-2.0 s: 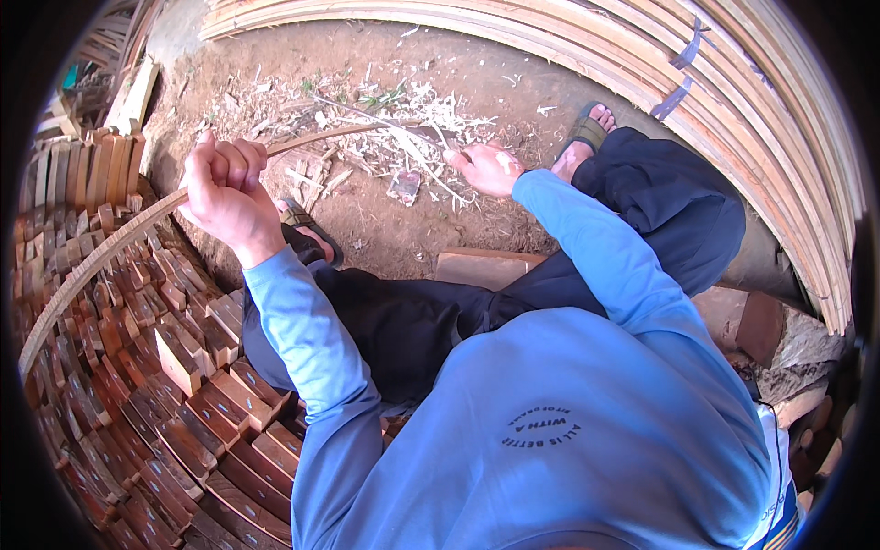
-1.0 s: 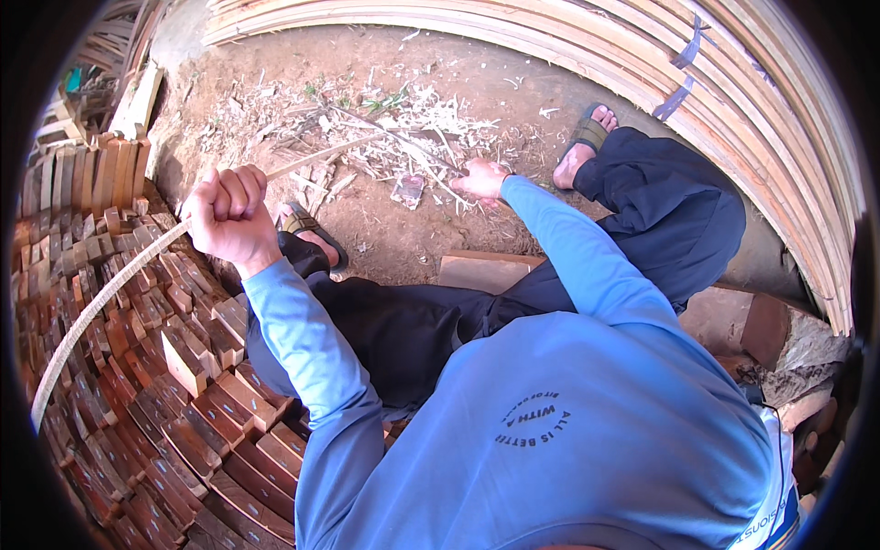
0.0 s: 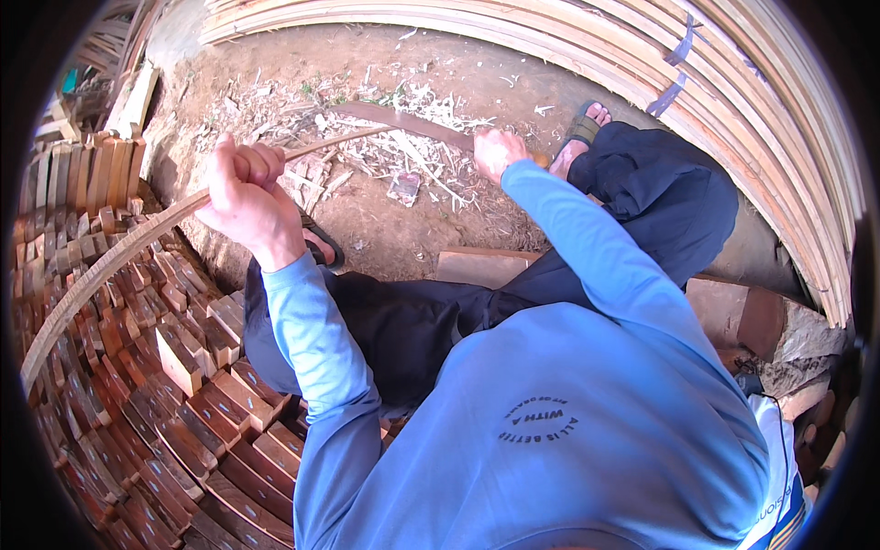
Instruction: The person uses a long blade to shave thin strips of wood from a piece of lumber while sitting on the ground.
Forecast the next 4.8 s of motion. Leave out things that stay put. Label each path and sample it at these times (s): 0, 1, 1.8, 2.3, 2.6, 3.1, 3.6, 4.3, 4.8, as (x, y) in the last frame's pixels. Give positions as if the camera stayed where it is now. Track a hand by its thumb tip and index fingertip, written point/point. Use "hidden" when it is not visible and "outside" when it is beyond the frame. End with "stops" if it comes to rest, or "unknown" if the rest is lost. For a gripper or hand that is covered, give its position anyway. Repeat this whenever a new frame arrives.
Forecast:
long thin wooden slat: (188, 205) (178, 212) (171, 215) (166, 213) (164, 222) (171, 210) (167, 219) (158, 228) (158, 228)
long-bladed knife with wooden handle: (419, 126) (441, 82) (445, 136) (446, 137) (444, 141) (456, 137) (441, 136) (380, 139) (371, 138)
left hand: (225, 135)/(236, 186) (210, 149)/(220, 198) (199, 154)/(210, 201) (191, 157)/(201, 202) (189, 167)/(199, 210) (197, 152)/(206, 200) (191, 160)/(201, 204) (179, 170)/(193, 211) (180, 168)/(193, 209)
right hand: (482, 156)/(487, 150) (482, 123)/(491, 119) (468, 153)/(487, 167) (463, 152)/(482, 172) (464, 161)/(478, 175) (476, 156)/(492, 162) (458, 141)/(476, 170) (424, 170)/(444, 186) (425, 172)/(442, 186)

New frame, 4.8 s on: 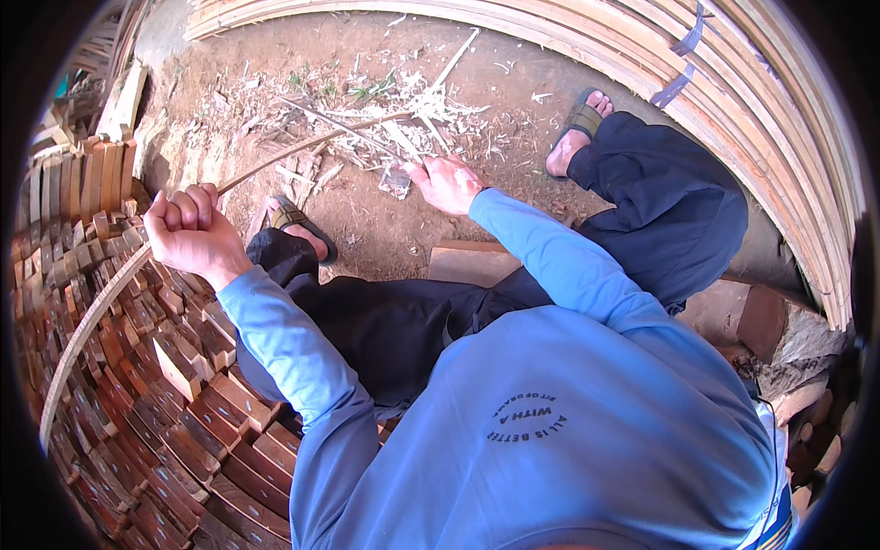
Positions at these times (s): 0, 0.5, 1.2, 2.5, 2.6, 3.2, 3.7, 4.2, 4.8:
long-bladed knife with wooden handle: (357, 135) (401, 138) (402, 139) (390, 131) (400, 136) (367, 124) (413, 141) (382, 135) (349, 135)
left hand: (157, 193)/(175, 232) (158, 197)/(175, 236) (154, 189)/(174, 225) (151, 192)/(172, 226) (151, 193)/(172, 227) (152, 194)/(170, 229) (152, 198)/(171, 232) (150, 204)/(166, 230) (149, 213)/(168, 235)
right hand: (415, 168)/(434, 181) (429, 164)/(444, 178) (434, 169)/(450, 188) (415, 164)/(429, 180) (418, 165)/(431, 181) (413, 161)/(427, 170) (427, 160)/(439, 186) (402, 158)/(416, 180) (395, 167)/(411, 179)

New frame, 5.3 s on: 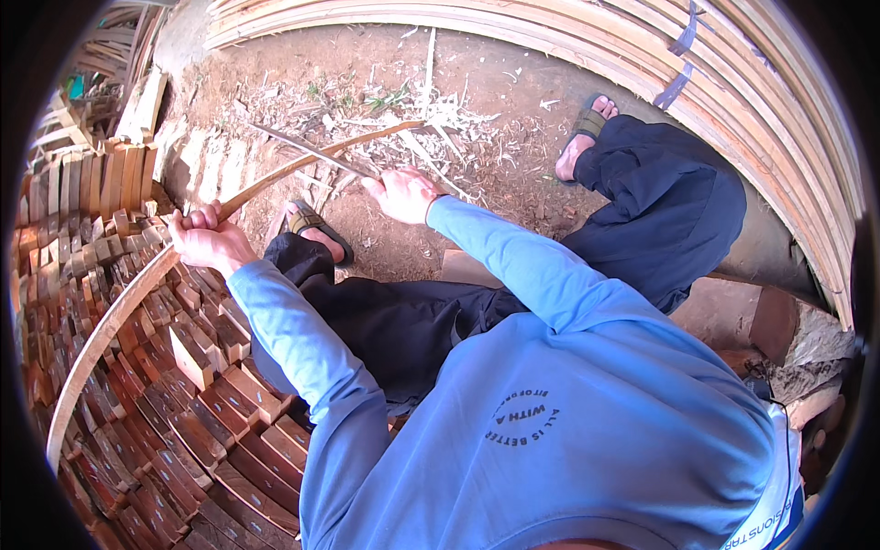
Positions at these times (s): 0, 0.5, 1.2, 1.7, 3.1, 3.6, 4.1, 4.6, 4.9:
long thin wooden slat: (165, 260) (159, 248) (160, 241) (162, 251) stops
long-bladed knife with wooden handle: (323, 155) (324, 153) (389, 134) (423, 146) (392, 150) (403, 137) (412, 139) (396, 146) (410, 141)
left hand: (174, 213)/(190, 233) (170, 201)/(187, 222) (172, 190)/(187, 214) (171, 204)/(189, 227) (173, 197)/(190, 225) stops
right hand: (371, 181)/(393, 191) (377, 179)/(398, 188) (419, 163)/(435, 182) (437, 167)/(449, 176) (419, 168)/(436, 188) (426, 162)/(444, 183) (429, 158)/(444, 182) (415, 165)/(432, 186) (433, 167)/(447, 189)

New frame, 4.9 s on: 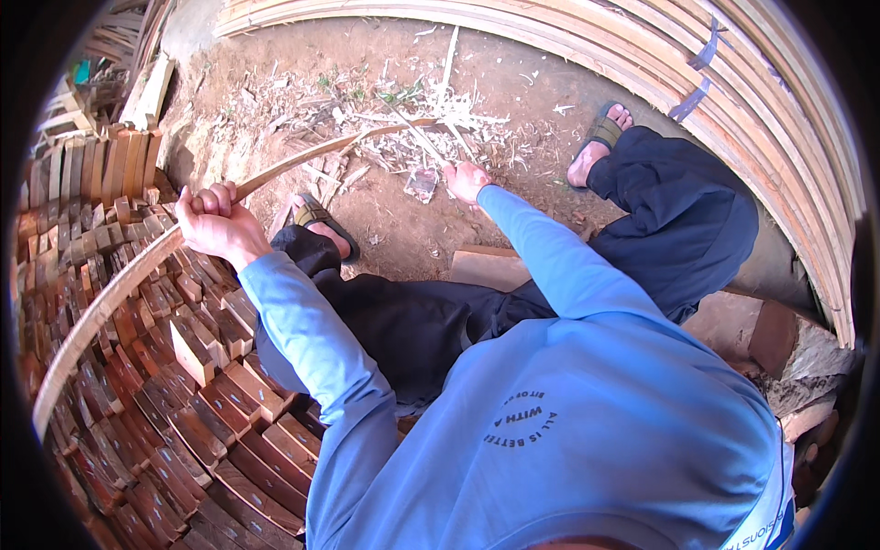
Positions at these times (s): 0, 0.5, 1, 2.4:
long thin wooden slat: (171, 241) (172, 233) (168, 234) (187, 190)
long-bladed knife with wooden handle: (422, 139) (424, 140) (448, 137) (477, 82)
left hand: (179, 188)/(197, 216) (184, 181)/(201, 212) (181, 186)/(198, 217) (217, 128)/(229, 181)
right hand: (445, 167)/(458, 189) (441, 166)/(454, 188) (464, 159)/(477, 174) (504, 127)/(515, 164)

